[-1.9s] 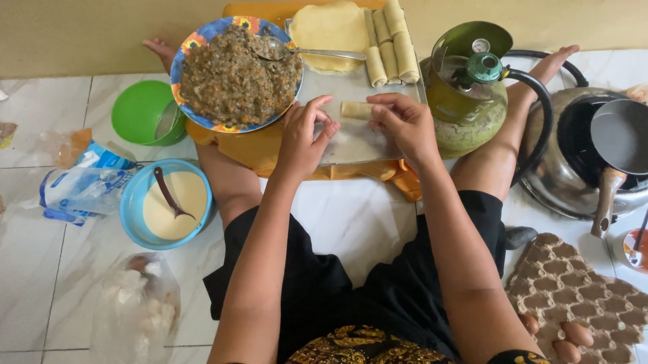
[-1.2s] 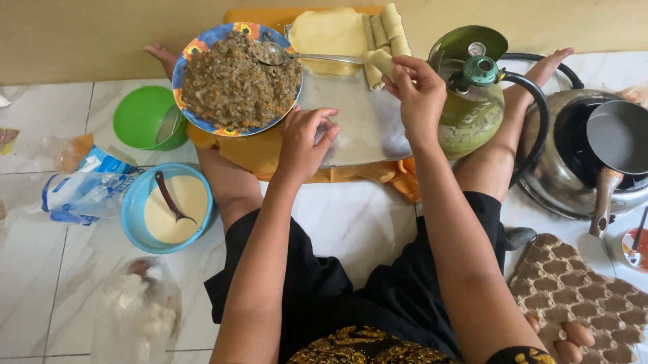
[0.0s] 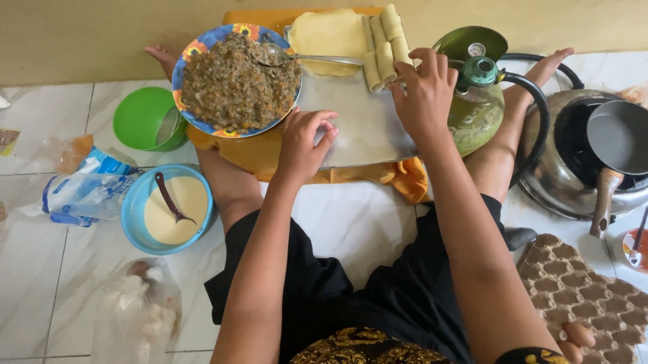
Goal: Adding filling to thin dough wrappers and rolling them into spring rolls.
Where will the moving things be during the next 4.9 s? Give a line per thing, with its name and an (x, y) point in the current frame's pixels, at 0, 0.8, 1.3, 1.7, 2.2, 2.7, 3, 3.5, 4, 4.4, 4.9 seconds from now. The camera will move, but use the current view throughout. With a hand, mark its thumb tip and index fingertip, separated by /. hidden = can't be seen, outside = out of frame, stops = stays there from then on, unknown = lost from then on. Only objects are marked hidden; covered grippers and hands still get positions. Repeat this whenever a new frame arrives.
right hand: (393, 84)/(397, 66) (396, 54)/(393, 43) (372, 33)/(366, 25) (363, 26)/(363, 19) (352, 7)/(354, 11) (365, 20)/(359, 7) (374, 53)/(365, 50) (366, 47)/(366, 51) (357, 60)/(349, 66) (360, 64)/(363, 69) (355, 55)/(354, 57)

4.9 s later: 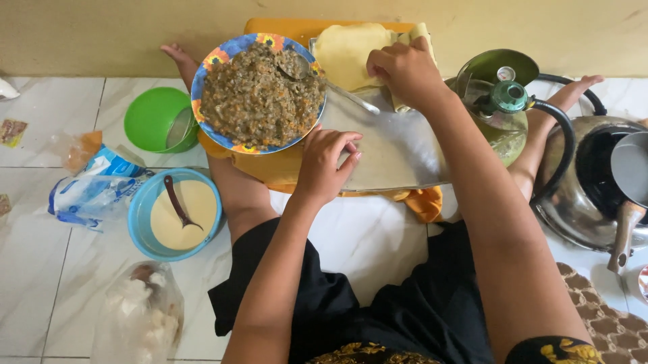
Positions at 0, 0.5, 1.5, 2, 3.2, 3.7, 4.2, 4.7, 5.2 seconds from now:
thin dough wrapper: (351, 55) (351, 55) (353, 47) (361, 29) (385, 23) (387, 19) (413, 38) (412, 108) (405, 134)
thin dough wrapper: hidden hidden hidden hidden hidden hidden hidden (425, 121) (416, 146)
left hand: (356, 155)/(359, 139) (357, 155)/(360, 139) (358, 156)/(361, 140) (362, 155)/(364, 139) (359, 152)/(362, 137) (360, 151)/(363, 136) (354, 138)/(353, 116) (373, 130)/(365, 98) (354, 123)/(358, 116)
right hand: (380, 70)/(380, 72) (381, 83)/(377, 64) (382, 38)/(382, 40) (391, 3)/(389, 6) (441, 83)/(440, 82) (421, 36)/(421, 34) (424, 6)/(425, 4) (445, 54)/(441, 49) (452, 99)/(455, 92)

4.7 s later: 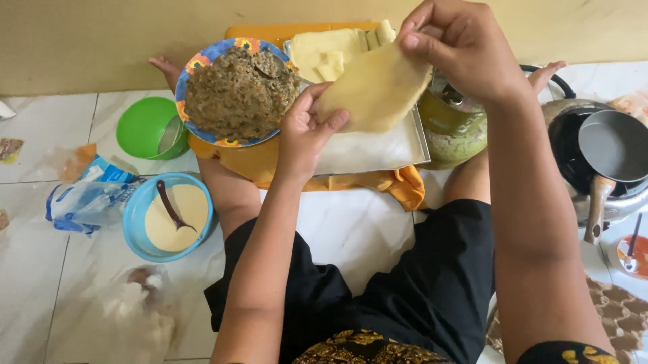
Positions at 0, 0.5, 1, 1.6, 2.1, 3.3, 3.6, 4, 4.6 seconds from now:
thin dough wrapper: (375, 89) (372, 115) (370, 169) (375, 172) (385, 177) (370, 166) stops
thin dough wrapper: (330, 66) (330, 66) (330, 66) (330, 66) (330, 66) (347, 79) (349, 80) (363, 53) (357, 59)
thin dough wrapper: (375, 89) (372, 115) (369, 169) (373, 172) (384, 177) (367, 165) stops
left hand: (347, 117)/(338, 88) (328, 111)/(333, 105) (362, 143)/(366, 137) (375, 150)/(371, 135) (383, 153)/(380, 136) (362, 156)/(363, 143) (355, 148)/(355, 136) (327, 104)/(313, 69) (346, 77)/(336, 59)
right hand: (404, 42)/(401, 38) (418, 85)/(419, 79) (372, 149)/(375, 141) (374, 161)/(386, 158) (389, 161)/(391, 162) (345, 77)/(351, 72) (351, 64)/(351, 67) (369, 20)/(365, 22) (394, 32)/(386, 26)

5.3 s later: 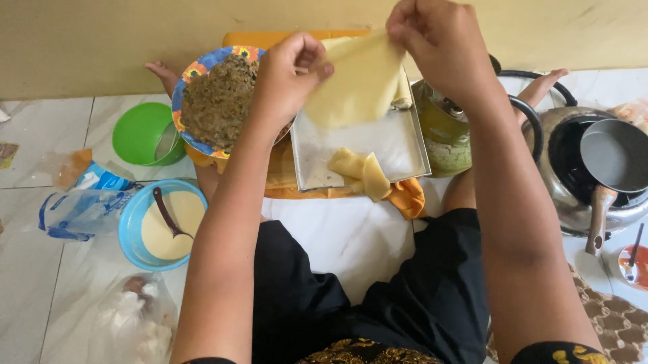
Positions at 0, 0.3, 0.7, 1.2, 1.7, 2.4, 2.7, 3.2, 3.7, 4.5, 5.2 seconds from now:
thin dough wrapper: (363, 172) (363, 172) (363, 172) (362, 180) (376, 157) (371, 173) (371, 174) (369, 171) (371, 169) (419, 132) (416, 142)
thin dough wrapper: (352, 81) (335, 42) (333, 77) stops
thin dough wrapper: (360, 171) (360, 171) (360, 171) (360, 180) (375, 159) (368, 173) (368, 174) (366, 171) (359, 168) (342, 139) (325, 137)
left hand: (330, 74)/(323, 62) (315, 76)/(312, 56) (319, 107)/(314, 91) (354, 172)/(352, 161) (363, 145)/(369, 144) (364, 155)/(358, 142) (367, 157)/(359, 144) (363, 157)/(358, 139) (347, 169)/(345, 142) (318, 146)/(306, 128) (323, 124)/(326, 105)
right hand: (397, 32)/(392, 29) (370, 51)/(370, 50) (375, 112)/(373, 106) (375, 170)/(375, 168) (376, 119)/(366, 113) (376, 153)/(372, 151) (376, 159)/(369, 151) (376, 159)/(370, 143) (391, 145)/(385, 127) (478, 100)/(481, 80) (466, 107)/(466, 88)

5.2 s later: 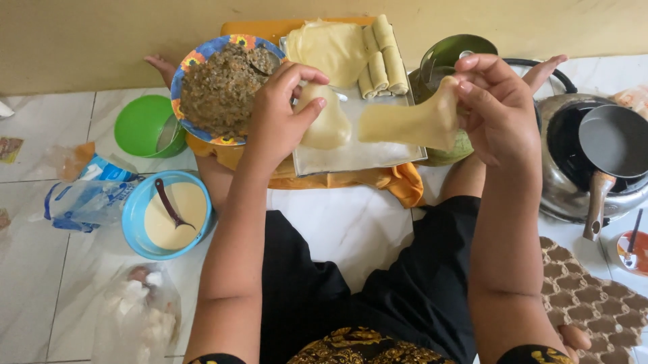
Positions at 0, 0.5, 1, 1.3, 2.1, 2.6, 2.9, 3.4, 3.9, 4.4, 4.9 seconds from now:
thin dough wrapper: (415, 121) (422, 159) (405, 152) (392, 139) (388, 166) (359, 112) (354, 146) (352, 144) (357, 141) (355, 135) (347, 134)
thin dough wrapper: (324, 117) (340, 73) (321, 56) stops
left hand: (321, 105)/(324, 85) (325, 42)/(341, 39) (362, 103)/(361, 95) (395, 159)/(386, 102) (369, 157)/(369, 139) (342, 99)/(347, 105) (314, 123)/(313, 119) (336, 141)/(329, 128) (335, 131)/(335, 125) (324, 126)/(328, 119) (322, 132)/(332, 106)
right hand: (465, 85)/(465, 66) (458, 129)/(460, 104) (439, 124)/(433, 107) (419, 129)/(412, 106) (408, 135)/(408, 126) (377, 120)/(378, 114) (387, 147)/(380, 142) (371, 143)/(374, 128) (383, 128)/(379, 121) (384, 133)/(378, 119) (376, 130)/(366, 116)

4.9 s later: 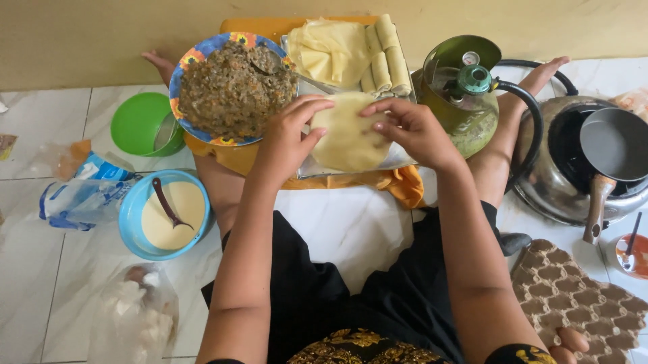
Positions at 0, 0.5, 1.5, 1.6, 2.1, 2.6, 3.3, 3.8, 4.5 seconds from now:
right hand: (380, 128)/(369, 114) (357, 129)/(350, 112) (353, 55)/(352, 48) (349, 52)/(350, 44) (362, 20)/(361, 21) (354, 39)/(349, 32) (377, 105)/(378, 105) (390, 99)/(408, 73) (414, 106)/(406, 91)

